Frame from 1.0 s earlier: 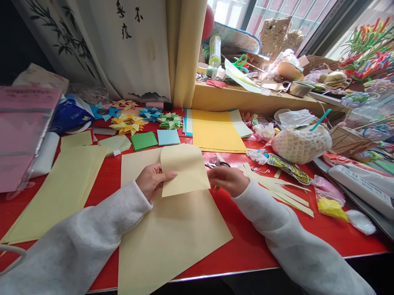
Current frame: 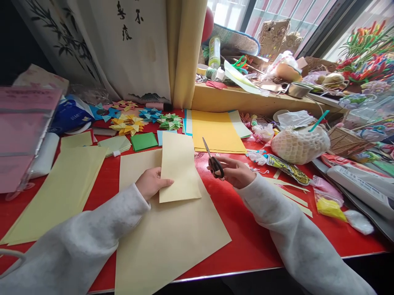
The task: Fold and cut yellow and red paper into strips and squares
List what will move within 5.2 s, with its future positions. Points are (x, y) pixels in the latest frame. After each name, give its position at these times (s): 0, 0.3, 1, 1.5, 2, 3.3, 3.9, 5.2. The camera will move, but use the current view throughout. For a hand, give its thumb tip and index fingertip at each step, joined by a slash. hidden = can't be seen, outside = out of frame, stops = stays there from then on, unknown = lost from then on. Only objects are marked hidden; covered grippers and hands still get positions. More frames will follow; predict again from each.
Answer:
folded pale yellow paper: (179, 168) (179, 171) (186, 170) (167, 156) (164, 147) (166, 152) (171, 157) (193, 188)
black-handled scissors: (213, 161) (218, 162) (226, 155) (209, 175) (205, 183) (203, 182) (203, 181) (227, 161)
left hand: (178, 181)/(174, 173) (178, 183)/(178, 172) (180, 188)/(184, 176) (162, 159)/(161, 156) (162, 157)/(161, 151) (162, 159)/(161, 151) (167, 161)/(167, 156) (185, 199)/(192, 187)
right hand: (218, 172)/(211, 160) (215, 166)/(213, 159) (215, 162)/(220, 151) (206, 179)/(203, 179) (202, 187)/(194, 187) (197, 187)/(196, 186) (196, 186)/(196, 187) (211, 166)/(218, 149)

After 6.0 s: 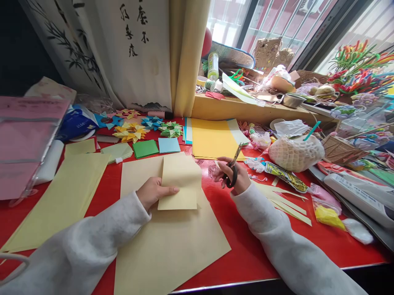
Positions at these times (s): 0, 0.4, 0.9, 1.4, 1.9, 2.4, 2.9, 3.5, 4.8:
folded pale yellow paper: (180, 181) (172, 169) (174, 174) (174, 174) (178, 178) (177, 177) (177, 177) (178, 178) (179, 180)
black-handled scissors: (232, 167) (209, 194) (206, 199) (206, 200) (204, 196) stops
left hand: (181, 190)/(183, 187) (174, 180)/(175, 177) (175, 178)/(176, 176) (175, 178)/(176, 175) (178, 180)/(180, 178) (178, 179)/(180, 178) (179, 179)/(180, 179) (180, 180)/(182, 178) (182, 185)/(185, 181)
right hand: (219, 163)/(218, 160) (200, 191)/(199, 207) (197, 194)/(195, 212) (196, 196)/(193, 210) (195, 192)/(191, 204) (194, 192)/(194, 204) (194, 193)/(196, 206) (194, 192)/(196, 205) (196, 190)/(198, 208)

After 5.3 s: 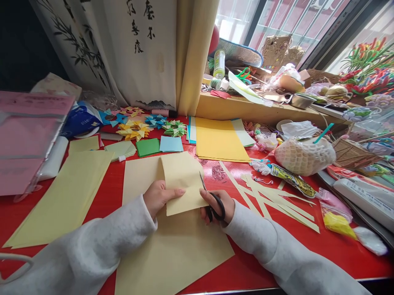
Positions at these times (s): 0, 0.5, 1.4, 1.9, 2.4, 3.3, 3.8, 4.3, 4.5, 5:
folded pale yellow paper: (184, 182) (179, 178) (195, 196) (190, 186) (183, 173) stops
black-handled scissors: (208, 197) (221, 210) (229, 178) (232, 177) (227, 177) (212, 196) stops
left hand: (187, 190)/(190, 183) (181, 184)/(183, 181) (192, 204)/(199, 195) (188, 194)/(191, 191) (180, 182)/(182, 180) (184, 184)/(186, 178) (185, 186)/(188, 178) stops
right hand: (200, 189)/(205, 212) (216, 205)/(212, 218) (212, 184)/(221, 170) (213, 184)/(220, 164) (218, 177)/(212, 177) (202, 196)/(208, 210) (201, 195)/(207, 207) (201, 196)/(206, 207) (200, 196)/(206, 206) (200, 197)/(200, 204)

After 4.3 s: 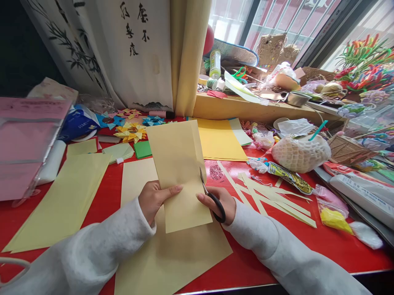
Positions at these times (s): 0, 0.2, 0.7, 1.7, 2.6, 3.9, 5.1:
folded pale yellow paper: (181, 175) (181, 176) (180, 176) (179, 175) (190, 207) (181, 195) (181, 195)
black-handled scissors: (207, 195) (207, 195) (207, 195) (208, 194) (220, 179) (206, 197) (205, 197)
left hand: (182, 186)/(186, 177) (183, 186)/(186, 177) (183, 186)/(186, 178) (180, 186)/(183, 179) (192, 203)/(198, 189) (182, 187)/(185, 180) (184, 188)/(186, 180)
right hand: (197, 196)/(203, 206) (197, 195)/(203, 206) (196, 196)/(197, 203) (199, 196)/(205, 203) (208, 191)/(204, 174) (195, 199)/(198, 207) (194, 200)/(195, 205)

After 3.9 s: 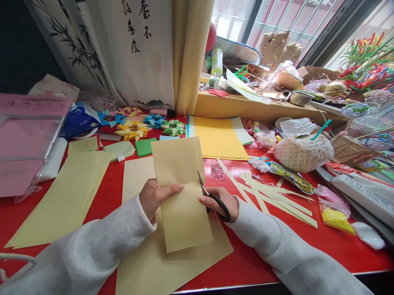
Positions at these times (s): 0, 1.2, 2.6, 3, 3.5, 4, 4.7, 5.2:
folded pale yellow paper: (182, 193) (183, 193) (192, 213) (190, 223) (179, 205) (178, 201) (186, 209) (186, 207)
black-handled scissors: (207, 196) (207, 195) (223, 175) (219, 180) (214, 194) (212, 199) (207, 197) (206, 196)
left hand: (184, 185)/(187, 178) (186, 187)/(188, 178) (194, 203)/(199, 188) (190, 194)/(193, 184) (178, 179)/(178, 171) (178, 177)/(177, 169) (183, 183)/(184, 176) (183, 182)/(184, 176)
right hand: (197, 198)/(199, 206) (196, 198)/(196, 203) (209, 185)/(211, 172) (207, 191)/(209, 169) (203, 199)/(205, 205) (201, 205)/(212, 214) (195, 200)/(201, 209) (195, 203)/(198, 207)

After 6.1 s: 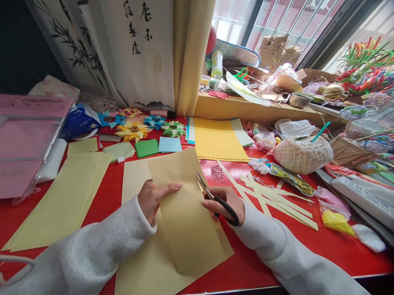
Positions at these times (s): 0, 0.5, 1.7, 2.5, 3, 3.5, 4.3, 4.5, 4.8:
folded pale yellow paper: (185, 210) (187, 219) (194, 235) (195, 233) (195, 232) (189, 224) (187, 221) (189, 224) (189, 225)
black-handled scissors: (212, 197) (227, 178) stops
left hand: (182, 184)/(184, 176) (185, 189)/(190, 180) (182, 182)/(184, 172) (180, 179)/(181, 170) (182, 182)/(179, 166) (187, 189)/(188, 184) (186, 187)/(187, 181) (187, 191)/(189, 183) (188, 190)/(189, 183)
right hand: (201, 202)/(206, 207) (213, 184)/(213, 172) (210, 188)/(212, 176) (209, 189)/(211, 177) (208, 188)/(209, 178) (212, 182)/(211, 172) (209, 185)/(211, 172) stops

